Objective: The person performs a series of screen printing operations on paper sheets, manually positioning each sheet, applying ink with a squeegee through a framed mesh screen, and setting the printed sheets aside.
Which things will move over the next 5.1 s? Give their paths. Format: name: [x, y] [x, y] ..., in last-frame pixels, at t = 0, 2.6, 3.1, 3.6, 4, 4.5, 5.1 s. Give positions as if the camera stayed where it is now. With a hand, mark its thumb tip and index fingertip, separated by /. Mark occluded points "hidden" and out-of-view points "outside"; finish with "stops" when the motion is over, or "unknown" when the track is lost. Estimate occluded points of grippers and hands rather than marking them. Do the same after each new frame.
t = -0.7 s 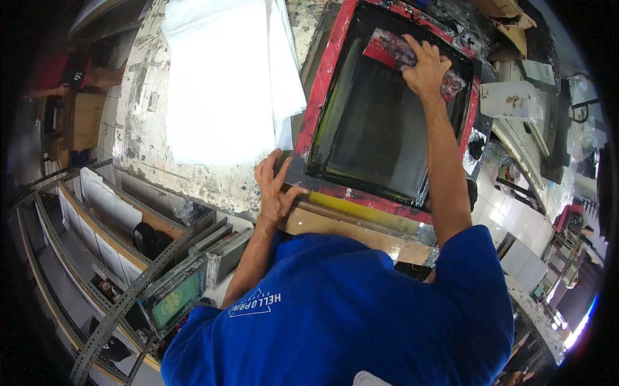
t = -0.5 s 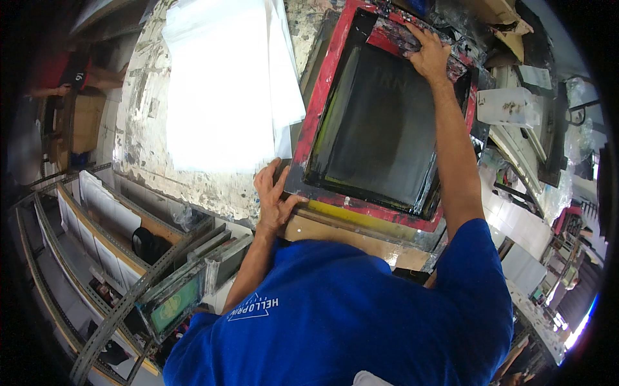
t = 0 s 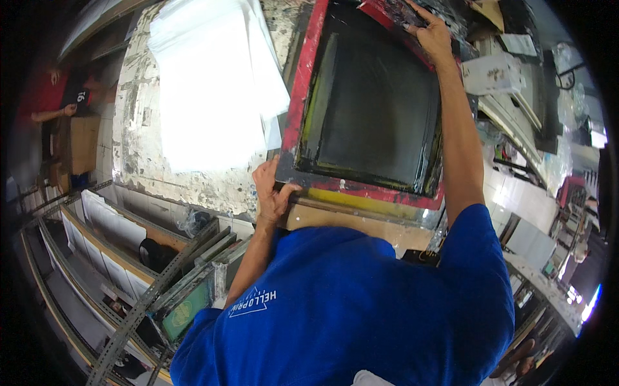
red ink-stained squeegee: [406, 24] hidden hidden hidden hidden [405, 158] [370, 139]
red-framed printing screen: [372, 101] hidden hidden hidden hidden [389, 102] [372, 99]
white sheet: hidden [197, 105] [260, 98] [376, 102] [377, 108] hidden hidden
left hand: [302, 186]/[277, 156] [253, 131]/[241, 125] [308, 138]/[308, 118] [389, 162]/[400, 142] [390, 171]/[402, 150] [305, 177]/[255, 123] [301, 182]/[282, 153]

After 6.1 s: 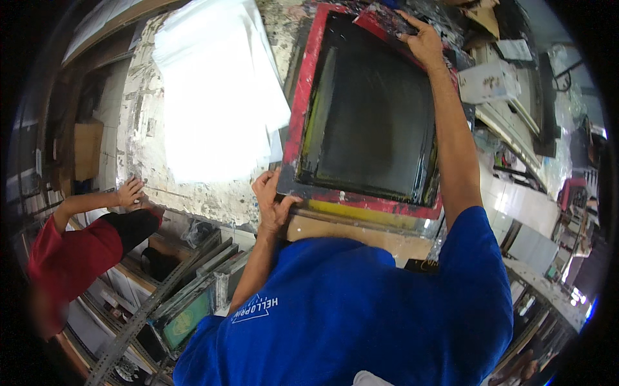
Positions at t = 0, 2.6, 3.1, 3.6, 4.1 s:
red ink-stained squeegee: [404, 34] hidden hidden hidden [502, 5]
red-framed printing screen: [372, 116] hidden hidden hidden [460, 24]
white sheet: [217, 111] [215, 108] [344, 102] [345, 103] [347, 96]
left hand: [303, 199]/[279, 169] [275, 132]/[263, 112] [376, 152]/[383, 126] [315, 114]/[305, 103] [301, 94]/[300, 85]

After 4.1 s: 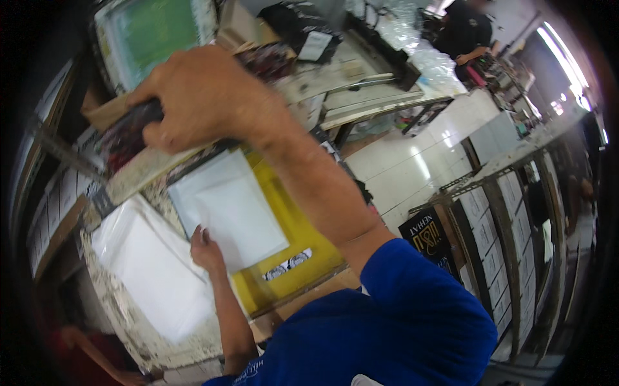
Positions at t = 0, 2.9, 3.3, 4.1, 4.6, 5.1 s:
red ink-stained squeegee: [189, 101] hidden [259, 242] [239, 172] [276, 254] [273, 233]
red-framed printing screen: [179, 152] hidden [237, 215] [249, 208] stops
white sheet: [232, 210] [257, 216] hidden hidden hidden hidden
left hand: [205, 232]/[199, 226] [276, 239]/[251, 215] [241, 296]/[199, 284] [264, 296]/[227, 289] [262, 293]/[224, 286] [260, 296]/[231, 288]
right hand: [163, 129]/[150, 102] [180, 151]/[159, 120] [265, 246]/[240, 231] [232, 177]/[222, 169] [275, 256]/[256, 244] [278, 240]/[251, 224]

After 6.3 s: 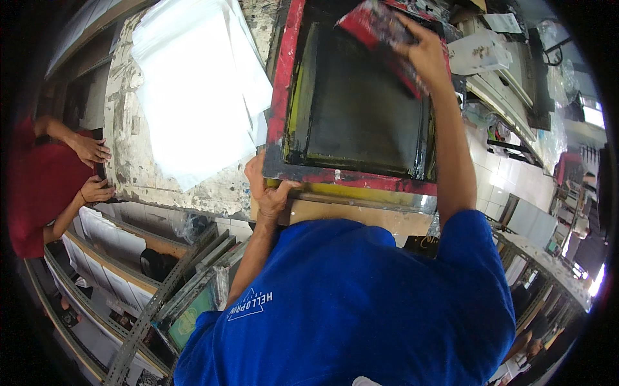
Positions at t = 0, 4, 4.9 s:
red ink-stained squeegee: [387, 43] hidden [363, 155]
white sheet: [193, 111] [372, 100] hidden
left hand: [301, 180]/[268, 152] [383, 148]/[394, 119] [297, 175]/[272, 143]

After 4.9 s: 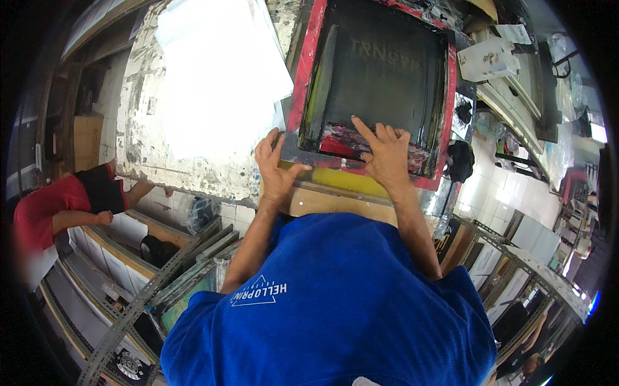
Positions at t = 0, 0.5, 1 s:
red ink-stained squeegee: [373, 150] [386, 58] [392, 12]
right hand: [366, 154]/[356, 121] [383, 63]/[374, 33] [384, 11]/outside

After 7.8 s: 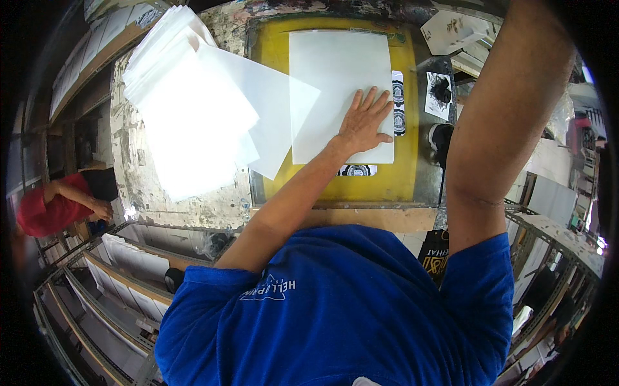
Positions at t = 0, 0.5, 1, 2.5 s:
white sheet: [341, 96] [343, 101] [331, 111] hidden
white sheet: [261, 106] [261, 106] [231, 123] [213, 129]
left hand: [390, 140]/[391, 102] [358, 121]/[346, 85] [223, 124]/[188, 111] [291, 191]/[263, 168]

